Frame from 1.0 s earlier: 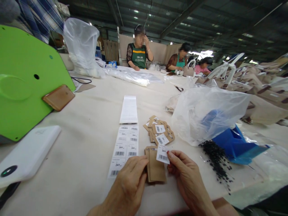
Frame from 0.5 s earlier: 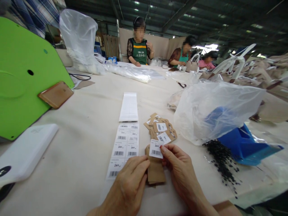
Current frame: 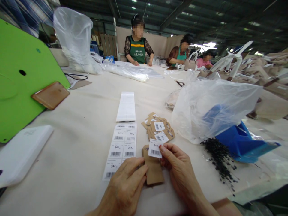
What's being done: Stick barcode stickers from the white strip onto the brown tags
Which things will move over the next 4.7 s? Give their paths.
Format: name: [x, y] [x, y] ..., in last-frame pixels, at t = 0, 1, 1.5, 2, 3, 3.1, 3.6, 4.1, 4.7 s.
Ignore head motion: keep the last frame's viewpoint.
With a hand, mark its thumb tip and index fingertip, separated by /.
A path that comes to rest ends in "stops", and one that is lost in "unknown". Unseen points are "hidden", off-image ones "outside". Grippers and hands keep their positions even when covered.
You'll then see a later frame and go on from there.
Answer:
white barcode sticker: [155, 148] [156, 166] [155, 166] [155, 166] [150, 161] [150, 160] [152, 160] [158, 163] [161, 160]
left hand: [140, 174]/[149, 168] [141, 177]/[149, 167] [141, 176]/[149, 167] [140, 177]/[149, 166] [139, 181]/[151, 169] stops
right hand: [162, 146]/[161, 151] [158, 159]/[160, 168] [157, 159]/[160, 167] [156, 160]/[159, 167] [157, 173]/[152, 159] [153, 179]/[149, 163] [157, 172]/[154, 159] [152, 148]/[158, 155] [162, 147]/[163, 152]

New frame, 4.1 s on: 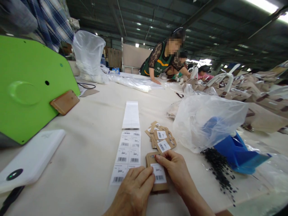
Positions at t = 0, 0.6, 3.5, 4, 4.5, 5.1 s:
white barcode sticker: [158, 173] [163, 171] [162, 133] stops
brown cardboard tag: [158, 172] [163, 172] [163, 133] stops
white barcode sticker: hidden hidden hidden hidden [165, 197] [158, 157]
right hand: [155, 155]/[161, 162] [165, 153]/[166, 159] unknown

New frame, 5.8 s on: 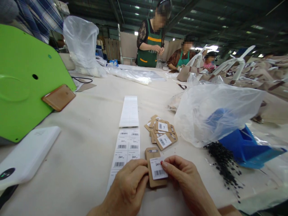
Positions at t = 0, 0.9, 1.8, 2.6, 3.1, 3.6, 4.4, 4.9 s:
white barcode sticker: [158, 168] [156, 167] [155, 168] [152, 167] [154, 169] [154, 169] [155, 168] [157, 168]
right hand: [161, 161]/[162, 169] [159, 161]/[162, 170] [158, 162]/[160, 170] [155, 180]/[151, 164] [159, 185]/[151, 171] [161, 188]/[154, 176] [159, 158]/[163, 165] [158, 151]/[162, 160]

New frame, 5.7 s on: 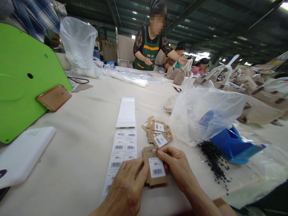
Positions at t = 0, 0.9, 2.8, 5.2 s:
white barcode sticker: [157, 167] [160, 167] [158, 130] [158, 130]
brown cardboard tag: [157, 166] [159, 167] [159, 130] [159, 130]
white strip of barcode stickers: [125, 149] [125, 149] [125, 156] [127, 152]
left hand: [137, 177]/[150, 164] [137, 175]/[150, 164] [108, 165]/[104, 153] unknown
right hand: [156, 151]/[159, 158] [162, 151]/[164, 161] [145, 198]/[138, 194] unknown

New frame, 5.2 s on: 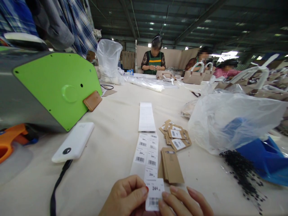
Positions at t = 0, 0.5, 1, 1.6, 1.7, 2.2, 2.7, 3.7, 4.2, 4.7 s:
white barcode sticker: hidden hidden hidden [177, 163] [177, 164] [177, 164] [174, 165] [175, 164] [173, 165] [169, 160]

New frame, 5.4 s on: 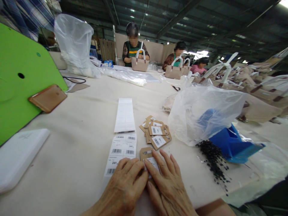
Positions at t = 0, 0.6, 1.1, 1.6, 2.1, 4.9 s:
white barcode sticker: [153, 165] [152, 167] [153, 167] [158, 164] [162, 135] [164, 133]
brown cardboard tag: [151, 165] [151, 165] [152, 168] [158, 165] [162, 136] [164, 133]
left hand: [140, 180]/[151, 172] [140, 180]/[151, 174] [138, 181]/[150, 173] [138, 182]/[151, 173] [134, 177]/[148, 169] unknown
right hand: [153, 176]/[146, 161] [166, 176]/[165, 175] [156, 177]/[160, 176] [159, 172]/[163, 176] [168, 139]/[168, 142] unknown

